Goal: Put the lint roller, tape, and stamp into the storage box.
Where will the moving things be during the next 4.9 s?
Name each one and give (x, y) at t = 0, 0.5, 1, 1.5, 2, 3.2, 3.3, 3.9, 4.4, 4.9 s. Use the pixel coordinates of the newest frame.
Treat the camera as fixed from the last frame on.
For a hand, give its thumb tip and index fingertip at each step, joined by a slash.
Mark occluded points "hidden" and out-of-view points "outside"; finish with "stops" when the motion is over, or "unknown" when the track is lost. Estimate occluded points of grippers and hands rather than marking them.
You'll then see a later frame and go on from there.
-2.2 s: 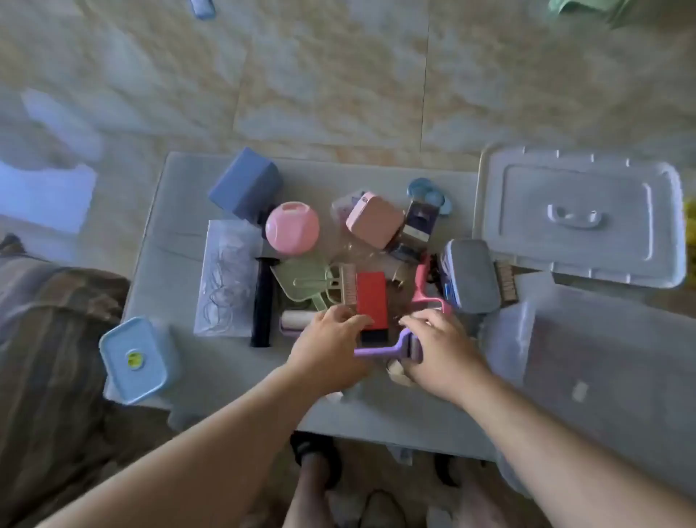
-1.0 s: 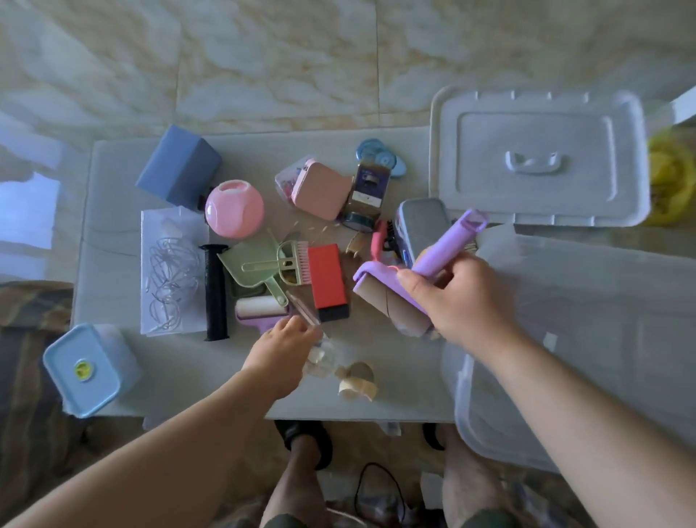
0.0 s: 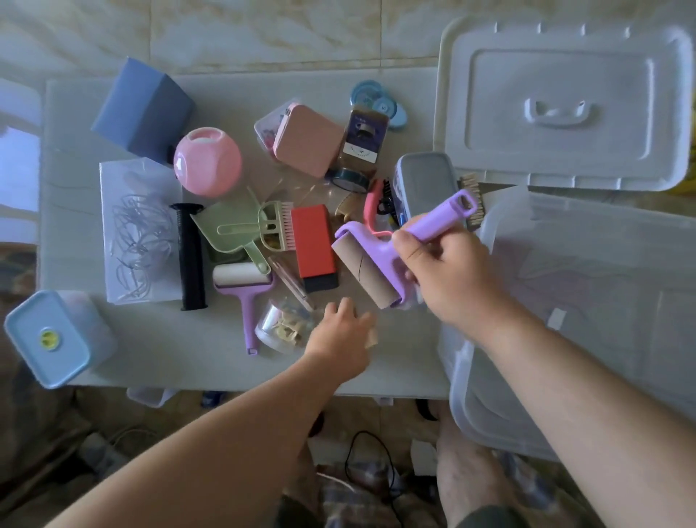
purple lint roller with bare cardboard core: (391, 250) (525, 349) (493, 346) stops
stack of tape rolls: (368, 333) (683, 199) (601, 304) (591, 312) (559, 318) hidden hidden hidden (473, 316) (473, 316)
red box with black base: (313, 246) (313, 246) (313, 246) (313, 246) (313, 246) (313, 246) (313, 246) (313, 241) (489, 237) (538, 231)
pink lint roller: (373, 212) (373, 212) (373, 212) (373, 212) (373, 212) (373, 212) (373, 212) (369, 230) (630, 308) (532, 271)
left hand: (360, 346)/(367, 320) (548, 244)/(557, 195) (533, 324)/(545, 289) (541, 344)/(558, 269) (506, 328)/(533, 285) (306, 275)/(286, 227) (327, 280)/(296, 223) (326, 274)/(281, 199) (535, 318)/(468, 136) (560, 309)/(528, 152)
right hand: (397, 232)/(398, 251) (533, 334)/(544, 348) (536, 312)/(524, 303) (541, 312)/(536, 301) (525, 321)/(520, 322) (390, 261)/(369, 231) (399, 276)/(369, 235) (378, 259)/(361, 247) (629, 332)/(652, 279) (504, 281)/(505, 275)

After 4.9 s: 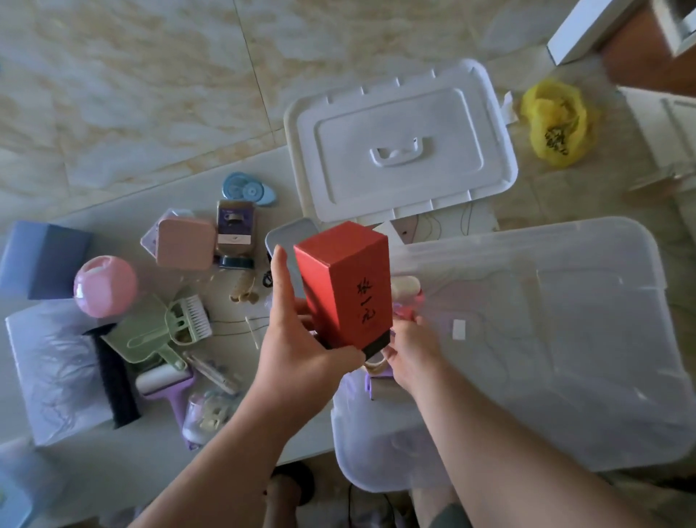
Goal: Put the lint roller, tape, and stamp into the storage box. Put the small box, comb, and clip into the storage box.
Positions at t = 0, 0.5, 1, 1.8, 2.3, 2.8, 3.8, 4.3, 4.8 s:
red box with black base: (346, 288) (396, 300) (488, 332) (436, 371) stops
pink lint roller: (406, 299) (390, 301) (374, 302) stops
small box with gray lid: (288, 242) (288, 242) (288, 242) (288, 242) (288, 242) (286, 243) (403, 232) (461, 297) (493, 332)
clear zip pouch with blue item: (297, 332) (297, 332) (297, 332) (297, 332) (297, 332) (290, 312) (248, 282) (410, 304) (426, 312)
left hand: (364, 357)/(287, 243) (413, 356)/(385, 277) (472, 380)/(476, 334) (397, 352)/(418, 326) (215, 371)/(218, 332) (306, 323)/(259, 290) (269, 343)/(259, 303) (412, 335)/(399, 313) (435, 337)/(420, 304)
right hand: (386, 315)/(389, 308) (431, 319)/(418, 321) (493, 351)/(497, 325) (448, 342)/(441, 312) (241, 284)/(230, 237) (284, 286)/(271, 222) (386, 314)/(393, 149) (478, 337)/(448, 268) (466, 363)/(508, 289)

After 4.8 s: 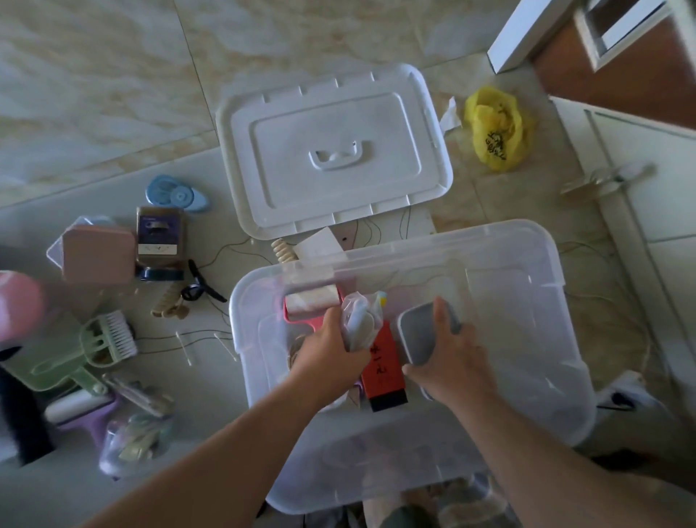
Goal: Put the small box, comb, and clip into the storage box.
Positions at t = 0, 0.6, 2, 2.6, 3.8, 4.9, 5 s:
small box with gray lid: (426, 337) (415, 366) stops
clear zip pouch with blue item: (360, 321) (386, 339) (450, 329) (452, 342) stops
white lattice hair clip: (320, 247) (320, 247) (320, 247) (320, 247) (430, 328) (358, 299) (358, 299)
beige wavy hair clip: (284, 251) (284, 251) (284, 251) (284, 251) (379, 340) (366, 331) (383, 336)
left hand: (365, 348)/(352, 314) (400, 356)/(402, 342) (392, 389)/(410, 377) (270, 258)/(292, 241) (372, 353)/(379, 322) (354, 335)/(363, 325) (371, 337)/(382, 323)
right hand: (401, 370)/(440, 295) (393, 367)/(400, 321) (453, 349)/(450, 349) (332, 248)/(299, 233) (436, 337)/(431, 318) (387, 318)/(372, 293) (390, 347)/(376, 317)

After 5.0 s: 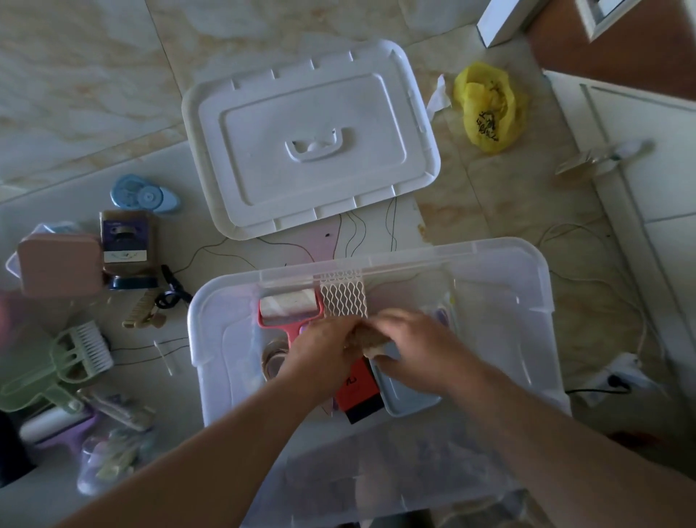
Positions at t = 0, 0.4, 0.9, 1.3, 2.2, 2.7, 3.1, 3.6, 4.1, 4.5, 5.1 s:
beige wavy hair clip: (369, 339) (417, 335) (432, 288) (443, 289) stops
tan claw hair clip: (142, 311) (142, 311) (142, 311) (142, 311) (143, 350) (141, 306) (271, 272) (387, 296) (385, 302) stops
black hair clip: (172, 290) (172, 290) (172, 290) (172, 290) (172, 290) (185, 316) (121, 314) (342, 343) (384, 324) (413, 294) (409, 297)
left hand: (356, 342)/(367, 326) (404, 320)/(405, 299) (383, 379)/(399, 351) (271, 338)/(301, 318) (77, 381)/(99, 342) (167, 340)/(182, 306) (116, 324)/(105, 283) (340, 352)/(347, 307) (385, 334)/(373, 318) (398, 338)/(402, 301) (354, 364)/(371, 336)
right hand: (375, 352)/(361, 320) (416, 355)/(422, 330) (429, 292)/(445, 282) (354, 326)/(348, 291) (145, 352)/(143, 354) (137, 314)/(137, 303) (282, 272)/(275, 268) (396, 290)/(396, 291) (395, 303)/(392, 299) (418, 294)/(415, 288) (412, 298)/(403, 287)

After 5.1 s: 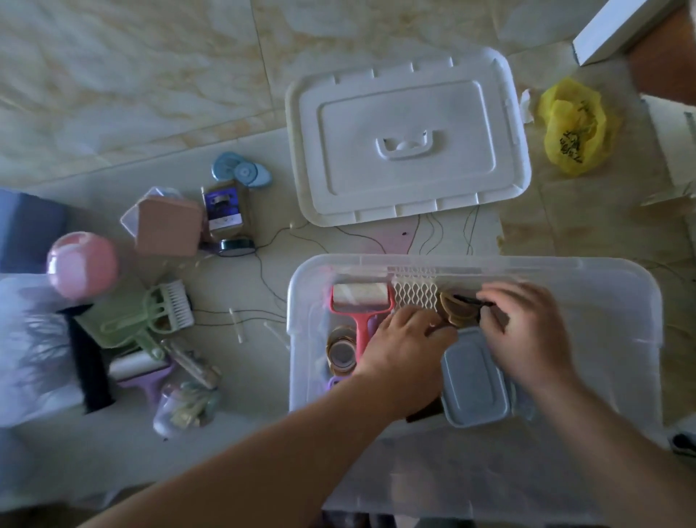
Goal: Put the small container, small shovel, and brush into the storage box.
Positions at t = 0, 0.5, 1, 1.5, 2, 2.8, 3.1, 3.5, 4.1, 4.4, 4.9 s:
round clear plastic container: (186, 407) (186, 407) (187, 422) (153, 393) (391, 323) (387, 372) (370, 376) (349, 380) stops
small flat clear case: (191, 365) (191, 365) (178, 362) (158, 341) (387, 398) (352, 419) stops
small green dustpan: (117, 319) (117, 319) (117, 319) (117, 319) (117, 319) (117, 319) (117, 319) (117, 319) (117, 319) (119, 317) (82, 338)
small green hand brush: (162, 308) (162, 308) (162, 308) (162, 308) (162, 308) (162, 308) (162, 308) (162, 308) (162, 308) (157, 307) (143, 324)
left hand: (430, 362)/(449, 337) (142, 401)/(158, 363) (168, 451)/(170, 404) (115, 389)/(141, 345) (388, 316)/(362, 275) (377, 354)/(385, 323) (354, 373)/(372, 343) (316, 420)/(328, 410) (122, 387)/(124, 360) (93, 347)/(97, 324) (67, 358)/(69, 355)
right hand: (496, 307)/(486, 294) (167, 366)/(158, 349) (189, 372)/(203, 361) (183, 363)/(208, 346) (387, 429)/(404, 398) (373, 420)/(399, 336) (345, 402)/(366, 341) (358, 405)/(376, 338) (175, 359)/(170, 333) (172, 335)/(140, 299) (137, 361)/(128, 304)

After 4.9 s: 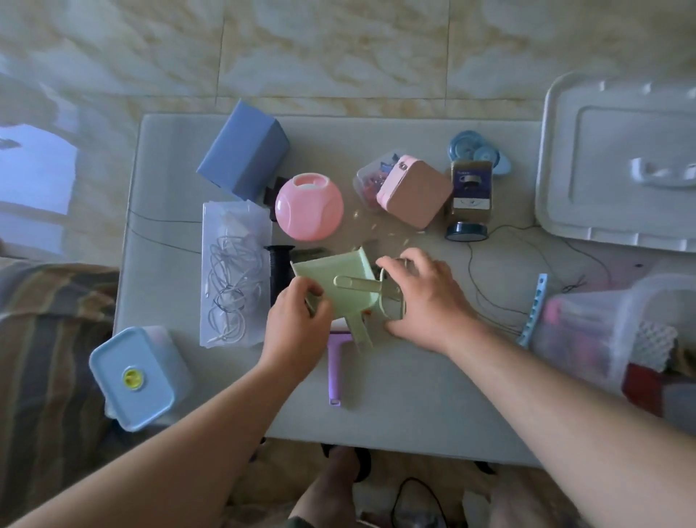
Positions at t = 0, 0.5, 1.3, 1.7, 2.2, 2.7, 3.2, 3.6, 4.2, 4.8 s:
small green dustpan: (335, 285) outside outside outside outside outside hidden hidden hidden hidden
small green hand brush: (383, 287) outside (661, 429) stops
purple lint roller with white roll: (336, 343) (336, 343) (336, 343) (336, 343) (336, 343) (336, 343) (336, 343) (338, 346) (334, 357) (348, 361)
round black needle case: hidden (369, 280) (369, 280) (369, 280) (369, 280) (369, 280) (369, 280) (369, 280) (370, 293) (411, 321)
small orange stick: hidden (361, 304) (361, 304) (361, 304) (361, 304) (361, 304) (361, 304) (361, 304) (352, 317) (393, 322)
left hand: (322, 302)/(324, 299) (597, 349)/(654, 252) (691, 418)/(693, 360) outside outside/(690, 481) (641, 352)/(662, 341) (351, 348)/(337, 306) (335, 373)/(340, 335) (333, 382)/(320, 360) (344, 382)/(327, 364)
right hand: (381, 324)/(380, 263) outside outside outside outside outside (404, 338)/(402, 307) (383, 302)/(358, 267) (375, 318)/(363, 313) (408, 326)/(409, 327)

